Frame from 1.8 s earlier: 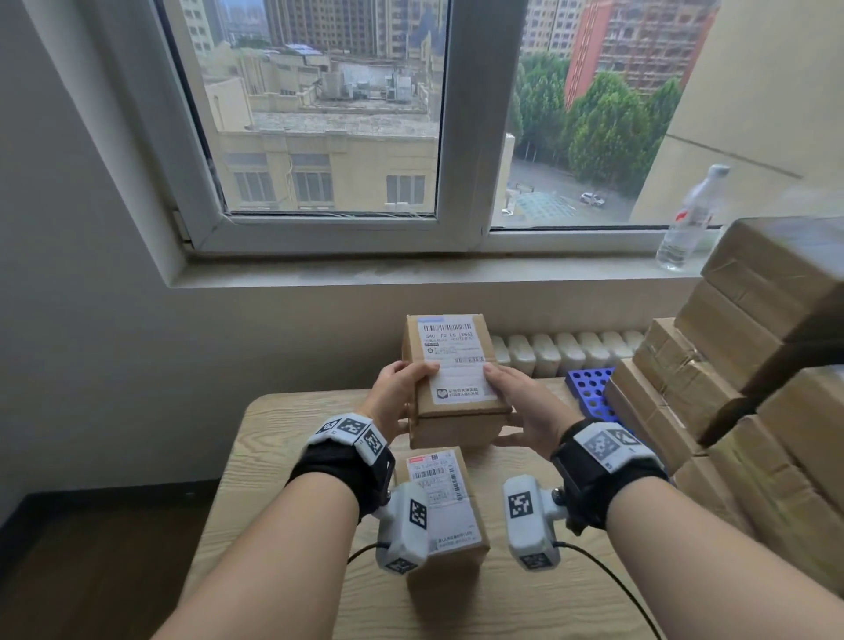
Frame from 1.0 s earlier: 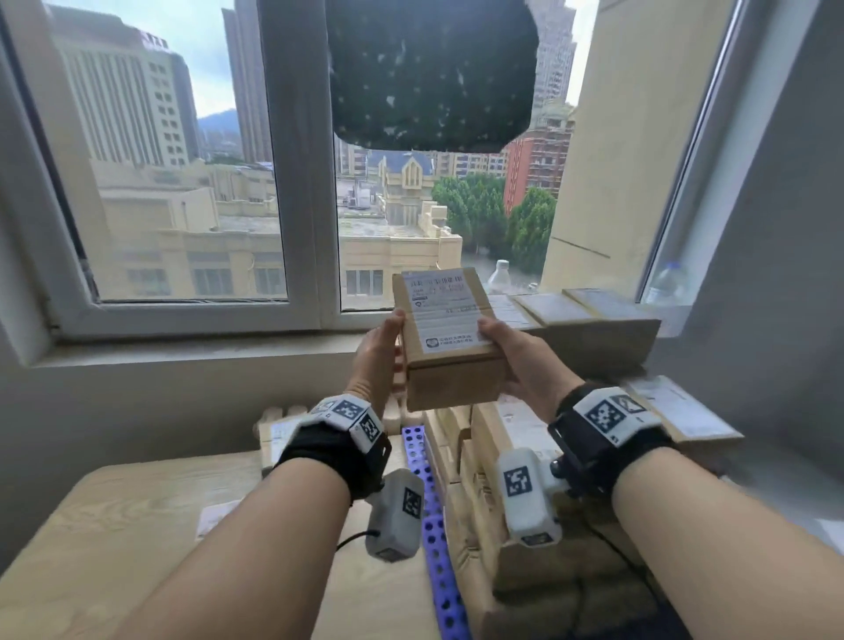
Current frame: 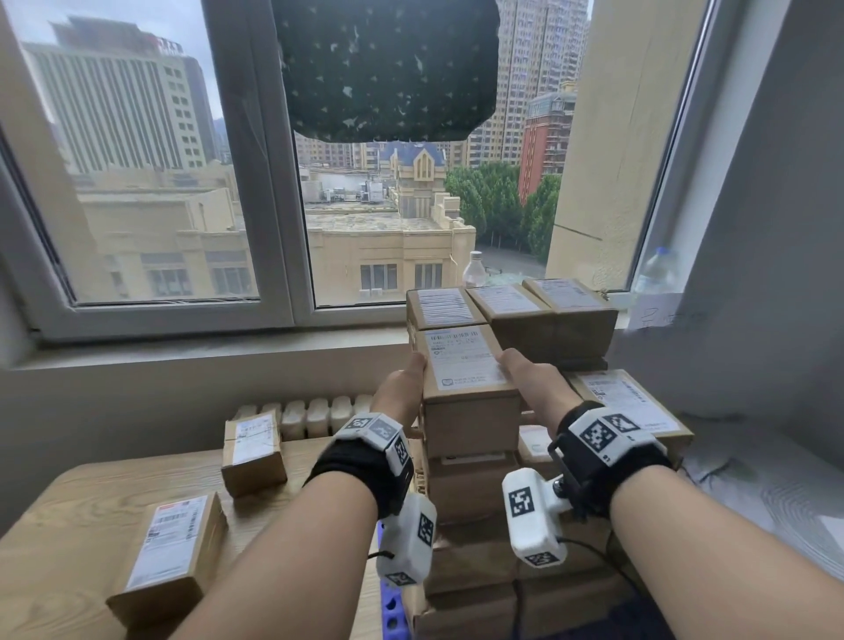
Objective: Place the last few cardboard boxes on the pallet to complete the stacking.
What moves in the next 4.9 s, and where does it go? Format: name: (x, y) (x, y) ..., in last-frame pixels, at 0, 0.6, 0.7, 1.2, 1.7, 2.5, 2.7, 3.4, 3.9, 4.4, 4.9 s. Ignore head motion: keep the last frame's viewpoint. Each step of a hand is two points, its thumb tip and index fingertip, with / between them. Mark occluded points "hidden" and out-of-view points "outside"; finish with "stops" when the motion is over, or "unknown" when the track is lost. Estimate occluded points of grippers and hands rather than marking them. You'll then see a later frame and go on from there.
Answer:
cardboard box with red-marked white label: (169, 558) (169, 558) (169, 558) (169, 558) (169, 558) (169, 544) (171, 546) (219, 542) (286, 625) (508, 639) (674, 425)
left hand: (425, 349)/(441, 384) (427, 341)/(438, 378) (422, 337)/(428, 373) (327, 382)/(338, 390) (155, 433)/(162, 426) (170, 510)/(167, 532) (172, 505)/(169, 537) (219, 499)/(223, 521) (276, 552)/(286, 575) (458, 520)/(471, 551) (593, 329)/(580, 370)
right hand: (494, 349)/(489, 380) (503, 337)/(506, 366) (503, 328)/(509, 357) (379, 343)/(366, 321) (245, 432)/(246, 420) (200, 525)/(215, 541) (201, 524)/(211, 542) (257, 499)/(254, 520) (305, 555)/(338, 570) (528, 602)/(521, 558) (711, 404)/(663, 402)

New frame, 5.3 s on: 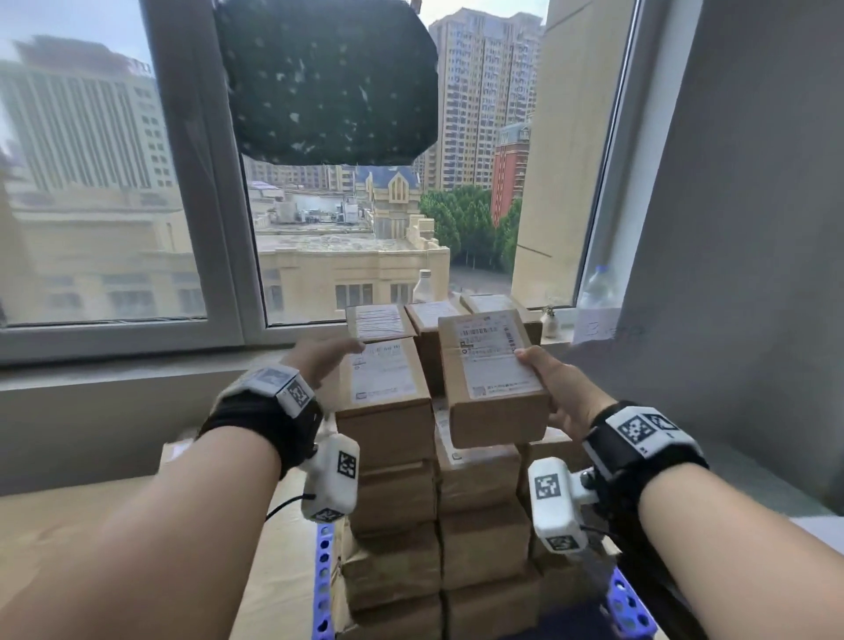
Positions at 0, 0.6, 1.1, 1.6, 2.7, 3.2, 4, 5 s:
cardboard box with red-marked white label: (491, 375) (470, 386) stops
taped cardboard box with wrinkled white label: (174, 455) (174, 455) (174, 455) (174, 455) (174, 455) (174, 455) (185, 467) (171, 498)
left hand: (364, 349)/(343, 356) (379, 370)/(372, 395) (378, 369)/(375, 391) (381, 357)/(357, 389) (77, 510)/(107, 498) (46, 518)/(68, 511) (157, 479)/(149, 479) (145, 490)/(151, 501)
right hand: (515, 353)/(506, 372) (484, 361)/(488, 383) (483, 359)/(497, 377) (491, 355)/(499, 377) (173, 488)/(161, 496) (125, 506)/(128, 507) (206, 470)/(228, 456) (170, 474)/(186, 496)

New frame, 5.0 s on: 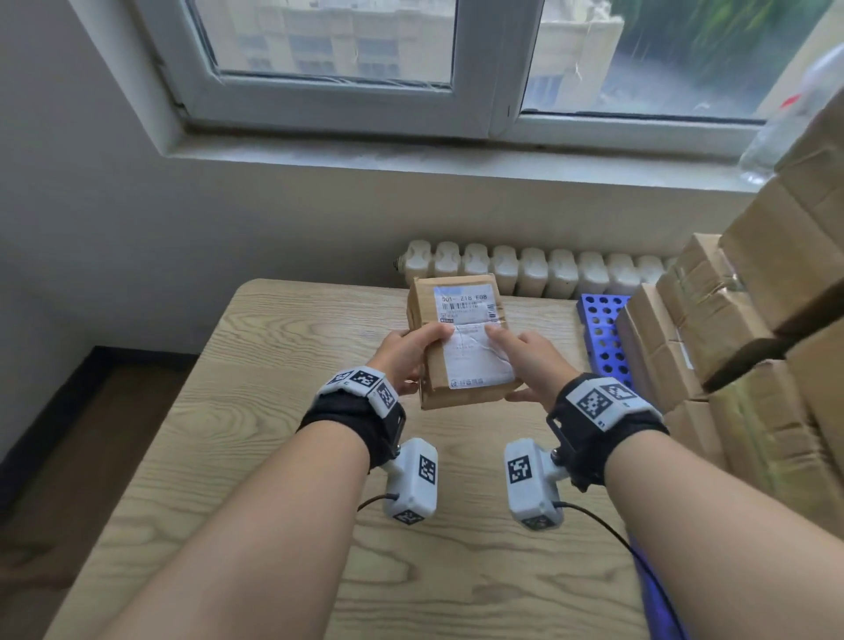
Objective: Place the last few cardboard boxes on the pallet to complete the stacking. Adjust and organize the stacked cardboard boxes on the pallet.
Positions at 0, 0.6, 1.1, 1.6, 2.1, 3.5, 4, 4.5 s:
taped cardboard box with wrinkled white label: (462, 339) (635, 369) hidden hidden outside outside stops
left hand: (450, 330)/(443, 339) (643, 338)/(572, 330) unknown
right hand: (483, 320)/(486, 344) (684, 381)/(665, 365) unknown

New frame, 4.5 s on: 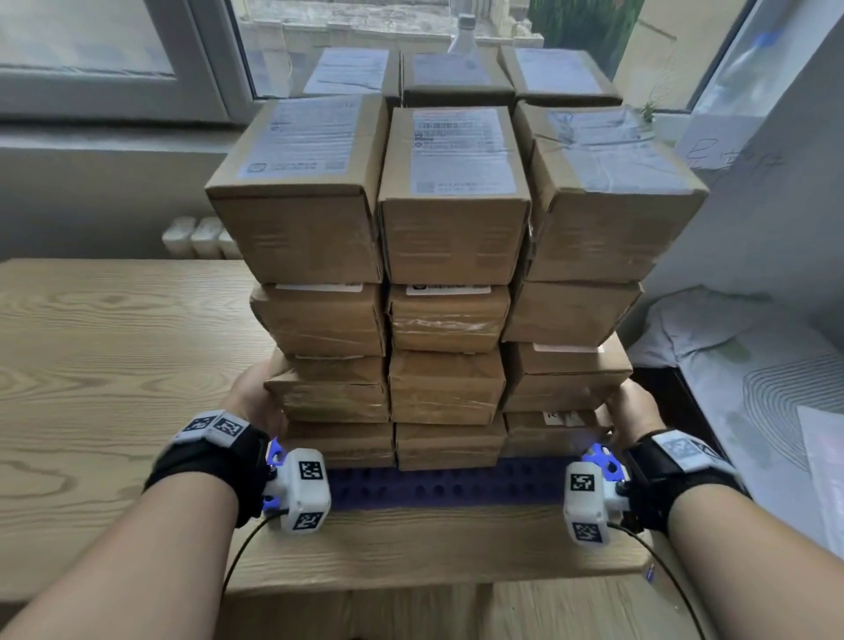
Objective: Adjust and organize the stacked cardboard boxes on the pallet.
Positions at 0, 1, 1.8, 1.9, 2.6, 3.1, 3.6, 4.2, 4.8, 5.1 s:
taped cardboard box with wrinkled white label: (607, 189) (607, 189) (597, 196) (592, 198) (597, 187) stops
left hand: (301, 339)/(327, 366) (320, 258)/(306, 284) (238, 105)/(313, 160) (248, 112)/(315, 161) (214, 80)/(303, 184) outside (571, 65)/(545, 54) (559, 77)/(540, 69) outside outside
right hand: (601, 385)/(590, 394) (590, 294)/(575, 303) (676, 134)/(586, 179) (654, 149)/(579, 187) (689, 142)/(596, 192) (725, 112)/(665, 150) (605, 178)/(582, 211) (574, 176)/(552, 210) outside/(620, 27) outside

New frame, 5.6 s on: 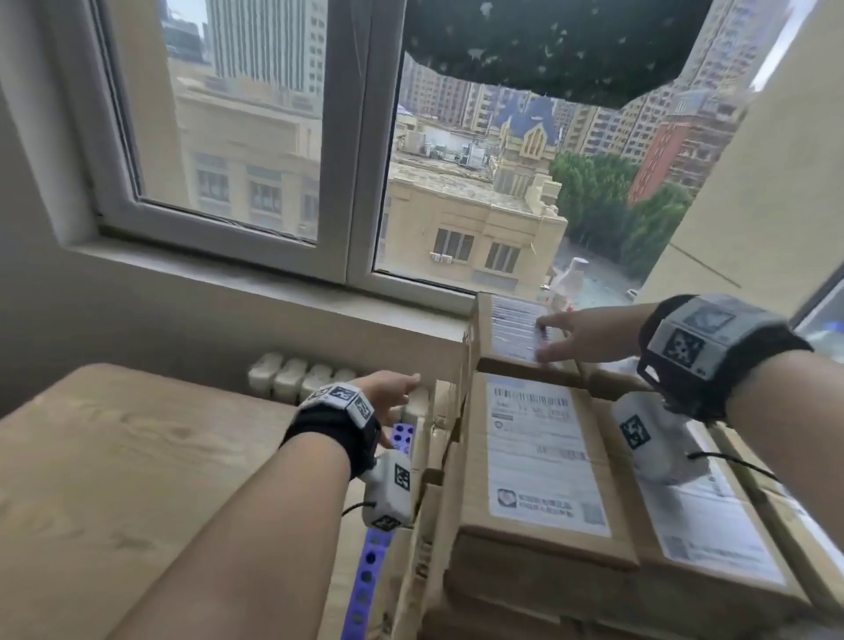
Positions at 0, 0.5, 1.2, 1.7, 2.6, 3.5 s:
taped cardboard box with wrinkled white label: (798, 528) (798, 528) (798, 528) (798, 528) (798, 528) (811, 543)
left hand: (421, 379)/(412, 393) (457, 403)/(458, 415) (451, 411)/(449, 448) (435, 370)/(418, 410) (575, 562)/(478, 450) (487, 621)/(483, 564)
right hand: (528, 351)/(536, 323) (531, 356)/(538, 319) (539, 362)/(544, 323) (573, 343)/(579, 315) outside/(828, 458) outside/(811, 577)

